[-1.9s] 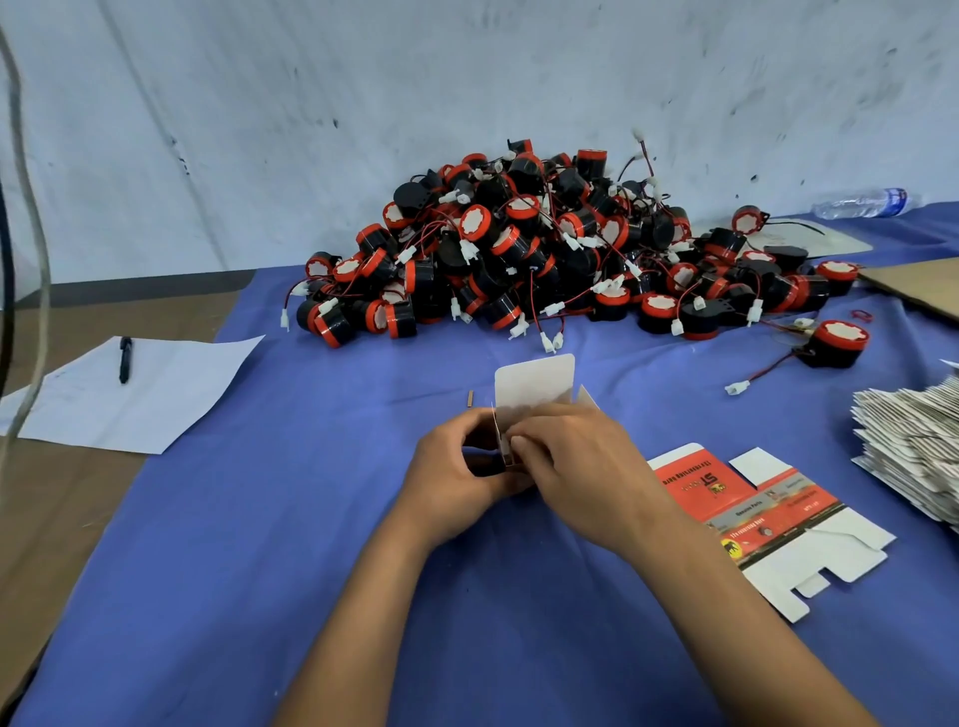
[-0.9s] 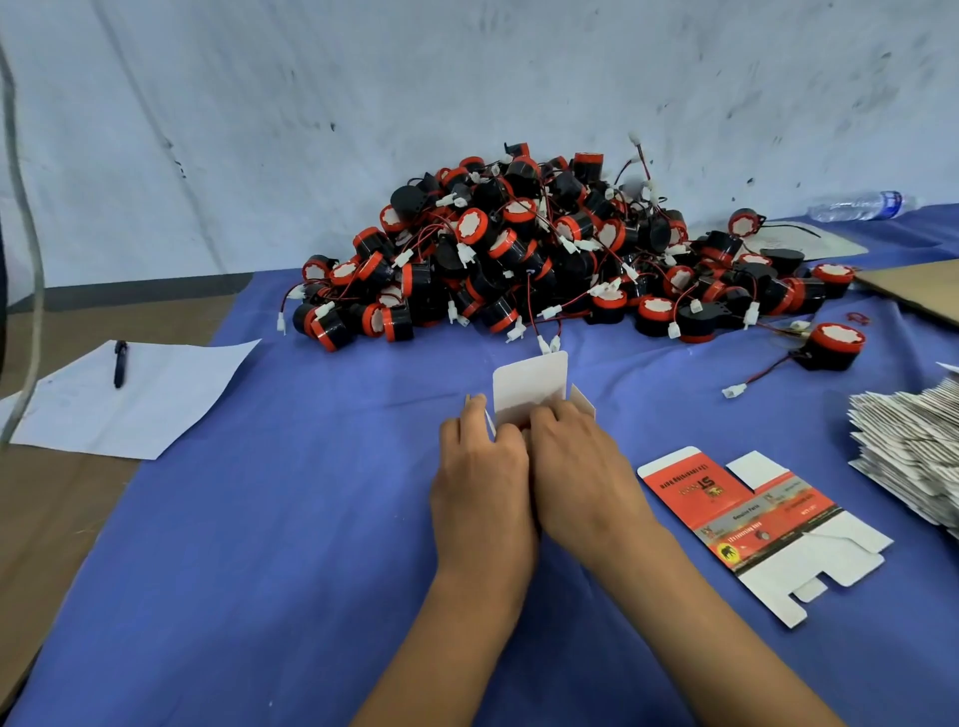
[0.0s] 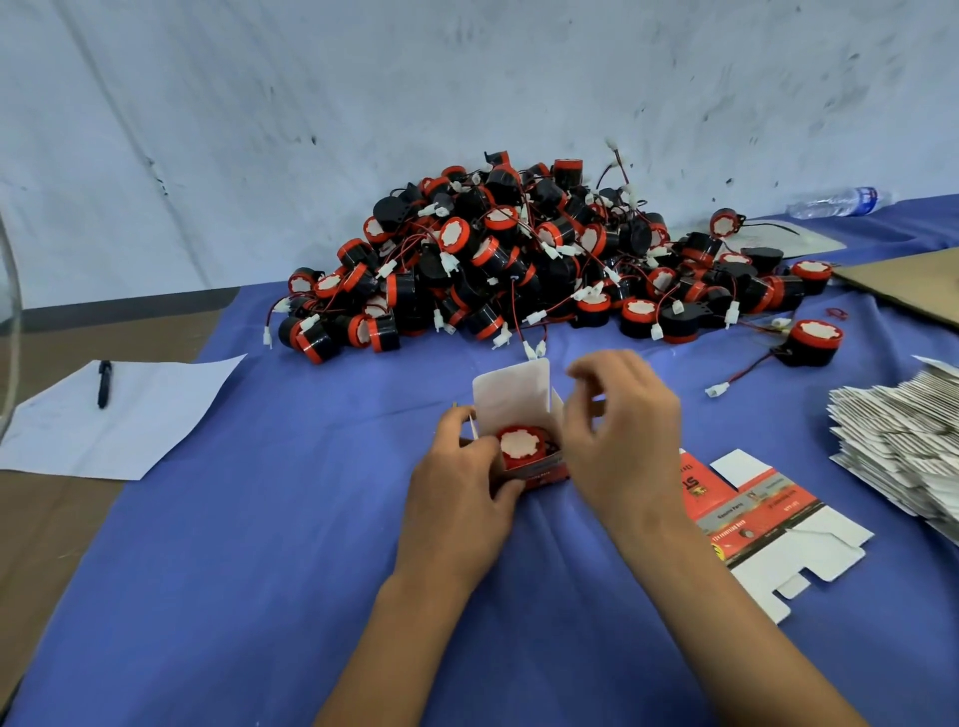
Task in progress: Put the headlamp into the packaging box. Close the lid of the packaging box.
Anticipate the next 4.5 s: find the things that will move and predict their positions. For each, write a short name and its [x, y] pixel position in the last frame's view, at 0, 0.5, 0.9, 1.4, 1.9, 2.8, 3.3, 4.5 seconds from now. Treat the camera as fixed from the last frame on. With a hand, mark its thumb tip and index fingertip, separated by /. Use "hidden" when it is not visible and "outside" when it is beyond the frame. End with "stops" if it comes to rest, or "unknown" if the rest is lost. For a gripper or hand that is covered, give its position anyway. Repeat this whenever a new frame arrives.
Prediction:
red and white packaging box: [520, 435] [511, 446] [494, 465] [496, 464] [500, 458] [493, 475] [484, 473] [488, 445]
red and black headlamp: [523, 445] [504, 452] hidden hidden hidden hidden hidden hidden
left hand: [521, 477]/[504, 464] [467, 430]/[477, 415] [469, 465]/[487, 436] [491, 487]/[489, 445] [491, 501]/[481, 408] [463, 460]/[480, 439] [448, 473]/[477, 432] [460, 474]/[471, 442]
right hand: [588, 381]/[576, 377] [536, 428]/[522, 411] [523, 458]/[484, 439] [491, 477]/[494, 446] [530, 409]/[501, 420] [513, 441]/[485, 428] [507, 449]/[486, 428] [519, 460]/[519, 454]

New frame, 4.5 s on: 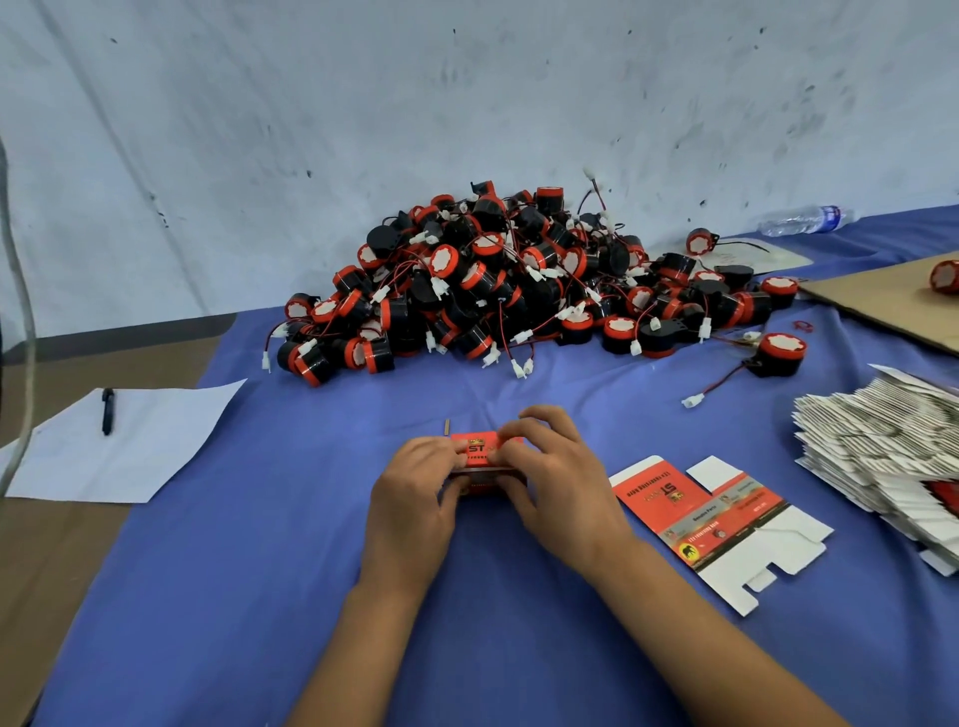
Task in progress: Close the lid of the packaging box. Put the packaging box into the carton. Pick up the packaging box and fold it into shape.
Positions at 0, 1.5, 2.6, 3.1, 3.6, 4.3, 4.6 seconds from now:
red and white packaging box: [479, 459] outside hidden hidden hidden hidden hidden
red and white packaging box: [722, 523] [722, 523] [562, 446] [495, 470] [492, 476] [460, 489] [510, 441]
left hand: [454, 487]/[463, 456] outside [495, 372]/[556, 403] [450, 420]/[467, 437] [460, 427]/[451, 470] [433, 413]/[486, 443] [412, 404]/[443, 417]
right hand: [509, 471]/[508, 466] outside [548, 470]/[582, 368] [504, 442]/[447, 447] [490, 434]/[452, 436] [452, 510]/[467, 395] [495, 428]/[512, 379]

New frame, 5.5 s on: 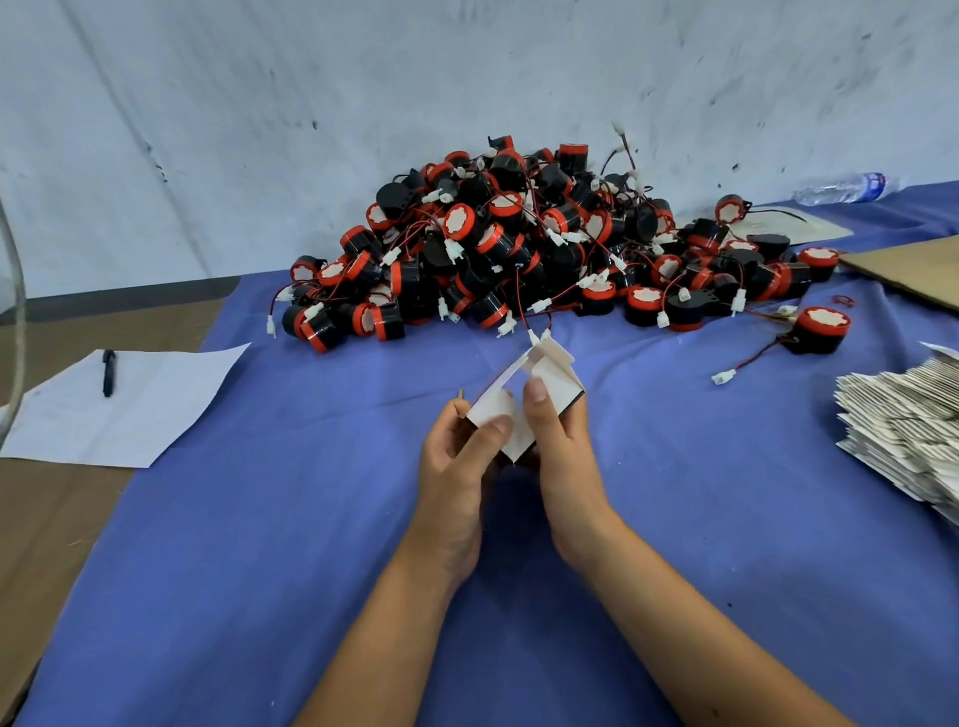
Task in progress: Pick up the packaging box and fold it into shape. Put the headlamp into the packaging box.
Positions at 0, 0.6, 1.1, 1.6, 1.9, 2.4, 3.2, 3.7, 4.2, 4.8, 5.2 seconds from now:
red and white packaging box: [524, 402] [484, 437] [484, 436] [458, 412] [458, 427] [477, 445] [516, 405] [636, 387] [425, 428] [429, 445] [440, 486]
red and black headlamp: [820, 330] [820, 330] [820, 330] [820, 330] [820, 330] [820, 330] [820, 330] [814, 333] [549, 422] [528, 368] [424, 413]
left hand: [510, 421]/[507, 423] [465, 410]/[490, 406] [462, 397]/[475, 409] [448, 423]/[435, 378] [456, 406]/[468, 371] [434, 392]/[474, 390] [478, 410]/[477, 401] [576, 397]/[579, 369] [381, 453]/[381, 430] [399, 437]/[410, 422] [397, 420]/[432, 405]
right hand: [528, 389]/[518, 375] [512, 414]/[496, 409] [500, 444]/[485, 380] [463, 451]/[459, 378] [472, 414]/[465, 407] [468, 434]/[468, 414] [513, 471]/[493, 467] [703, 367]/[729, 385] [676, 491]/[695, 485] [491, 392]/[536, 355] [399, 456]/[417, 390]

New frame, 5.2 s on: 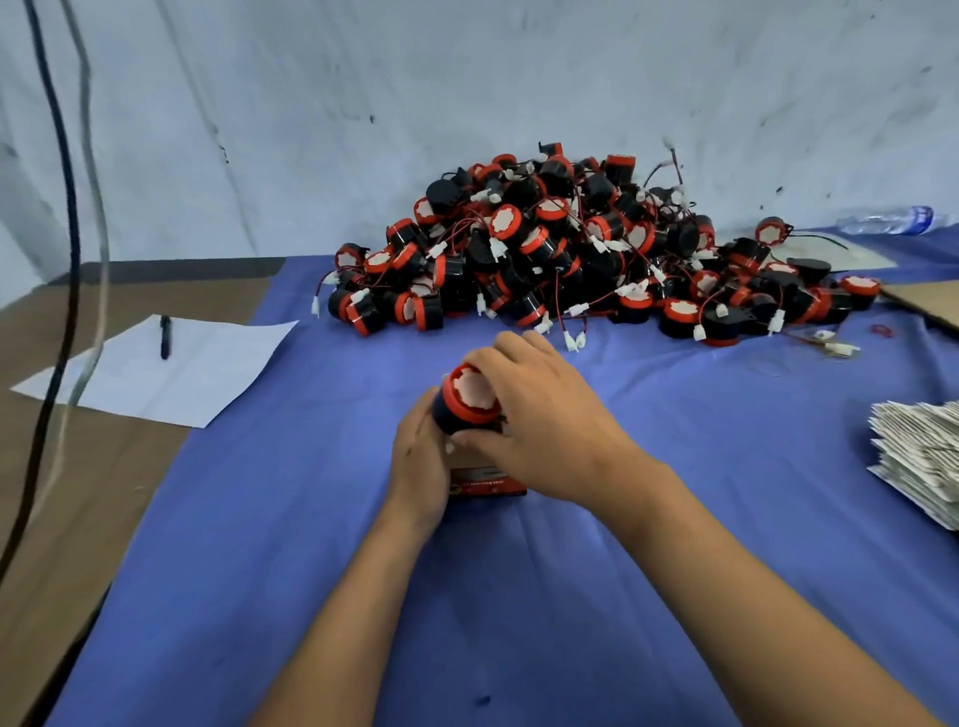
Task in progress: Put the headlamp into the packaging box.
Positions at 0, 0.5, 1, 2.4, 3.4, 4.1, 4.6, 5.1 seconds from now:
red and white packaging box: [482, 468] [485, 440] [501, 430] [501, 416] [500, 425] [509, 421] [528, 440] [517, 449]
red and black headlamp: [469, 399] [487, 437] [490, 438] [503, 431] hidden hidden [528, 442] hidden
left hand: [441, 404]/[475, 393] [476, 413]/[486, 405] [478, 415]/[466, 403] [506, 426]/[500, 422] [507, 445]/[495, 438] [520, 465]/[511, 423] [508, 449]/[516, 414] [486, 450]/[511, 422]
right hand: [448, 435]/[468, 375] [526, 443]/[484, 399] [568, 417]/[608, 459] [541, 419]/[528, 416] [499, 421]/[494, 432] [501, 441]/[503, 454] [529, 420]/[524, 420] [543, 433]/[521, 436]

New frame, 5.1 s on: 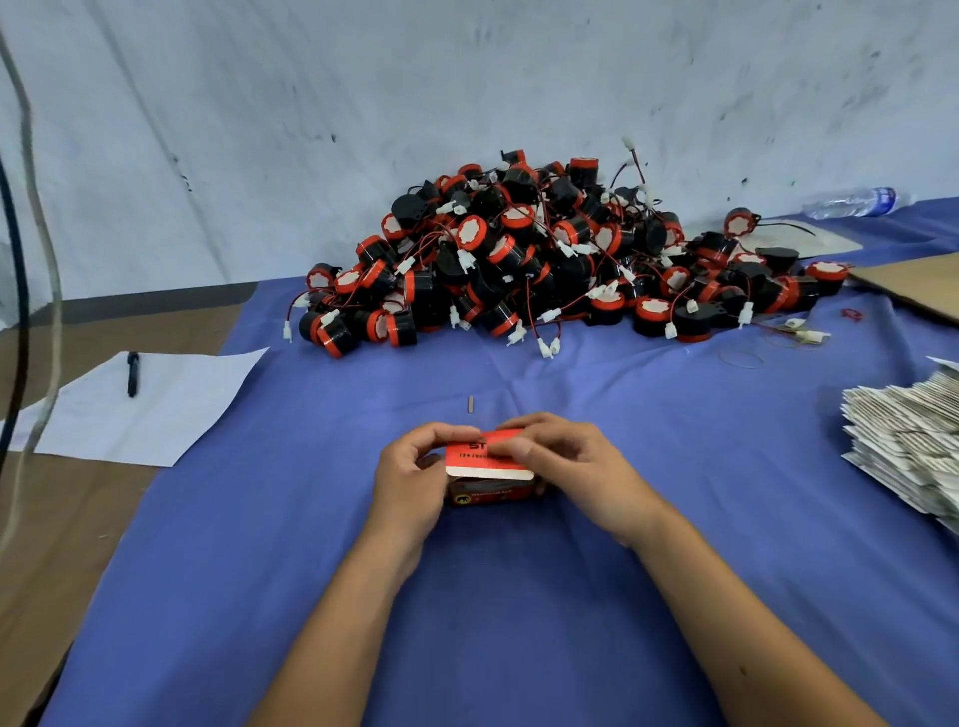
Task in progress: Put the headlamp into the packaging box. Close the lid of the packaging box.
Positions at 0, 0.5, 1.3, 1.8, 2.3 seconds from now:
left hand: [460, 468]/[482, 438] [489, 485]/[484, 453] [479, 489]/[485, 435] [478, 485]/[473, 421] [481, 469]/[474, 469]
right hand: [512, 448]/[492, 452] [488, 483]/[501, 456] [506, 460]/[494, 443] [503, 460]/[497, 444] [506, 470]/[503, 463]

